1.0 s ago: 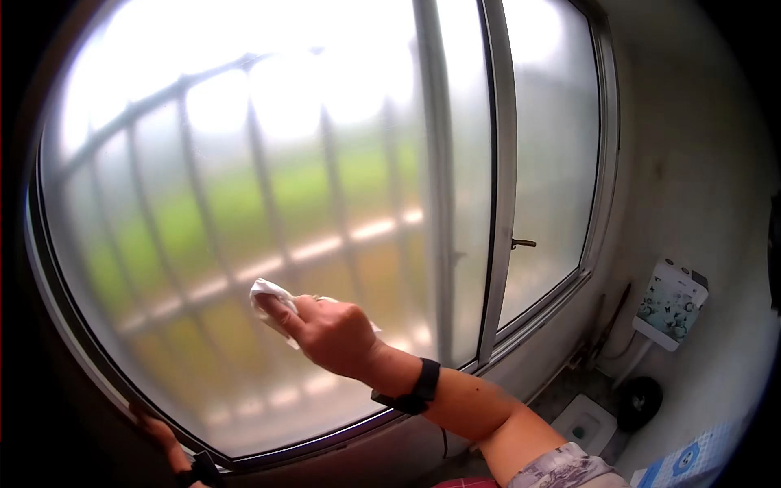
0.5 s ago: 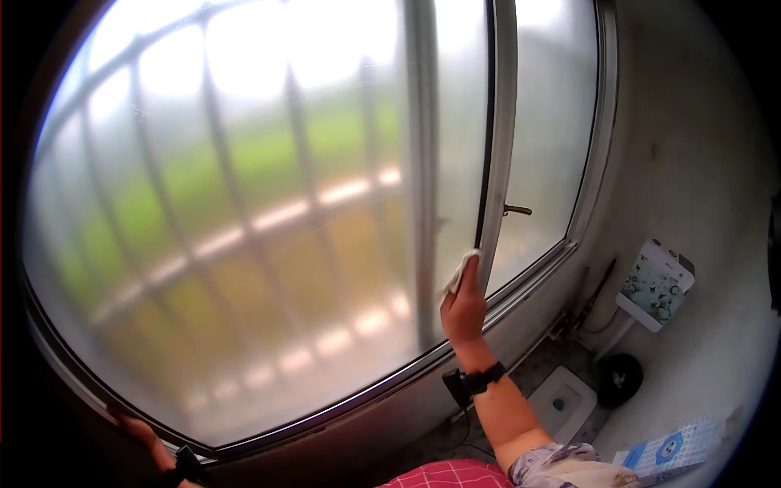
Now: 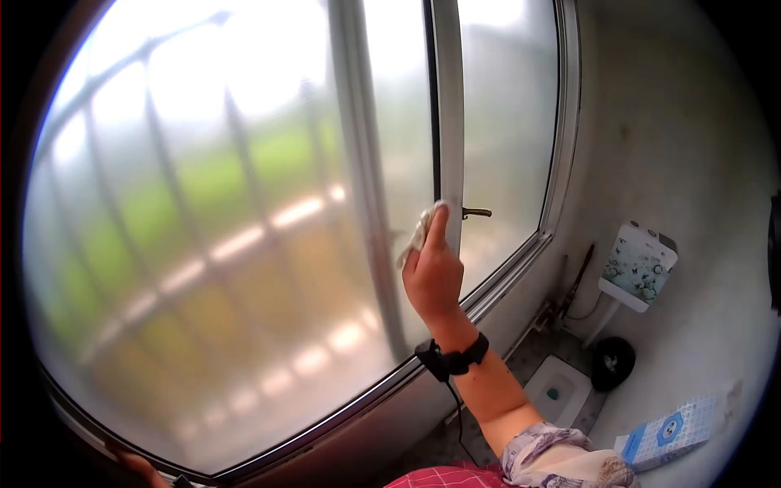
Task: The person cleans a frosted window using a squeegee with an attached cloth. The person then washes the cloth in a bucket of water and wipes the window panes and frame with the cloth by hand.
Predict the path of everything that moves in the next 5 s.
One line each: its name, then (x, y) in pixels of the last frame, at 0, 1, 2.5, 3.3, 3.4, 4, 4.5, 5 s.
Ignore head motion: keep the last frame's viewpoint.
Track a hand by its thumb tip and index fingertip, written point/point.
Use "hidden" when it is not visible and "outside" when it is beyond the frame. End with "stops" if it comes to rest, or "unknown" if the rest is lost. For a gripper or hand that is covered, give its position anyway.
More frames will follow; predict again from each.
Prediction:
white cleaning wipe: (422, 228) (441, 307) (457, 327) (373, 398) (389, 384) (414, 354) (412, 359) (421, 351)
right hand: (416, 243)/(450, 202) (434, 312)/(462, 288) (442, 344)/(464, 323) (369, 406)/(393, 381) (393, 383)/(418, 361) (407, 369)/(424, 344) (417, 367)/(426, 342) (421, 355)/(426, 345)

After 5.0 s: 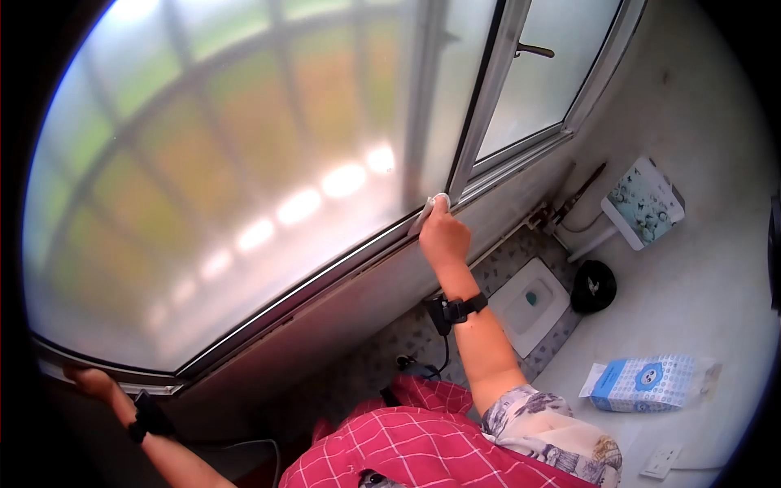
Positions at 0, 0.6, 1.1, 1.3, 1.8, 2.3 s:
white cleaning wipe: (432, 206) (434, 204) (304, 290) (253, 327) (191, 374) (196, 399)
right hand: (431, 211)/(439, 200) (430, 207)/(439, 196) (309, 290)/(313, 271) (262, 329)/(257, 308) (198, 373)/(186, 359) (184, 386)/(180, 385)

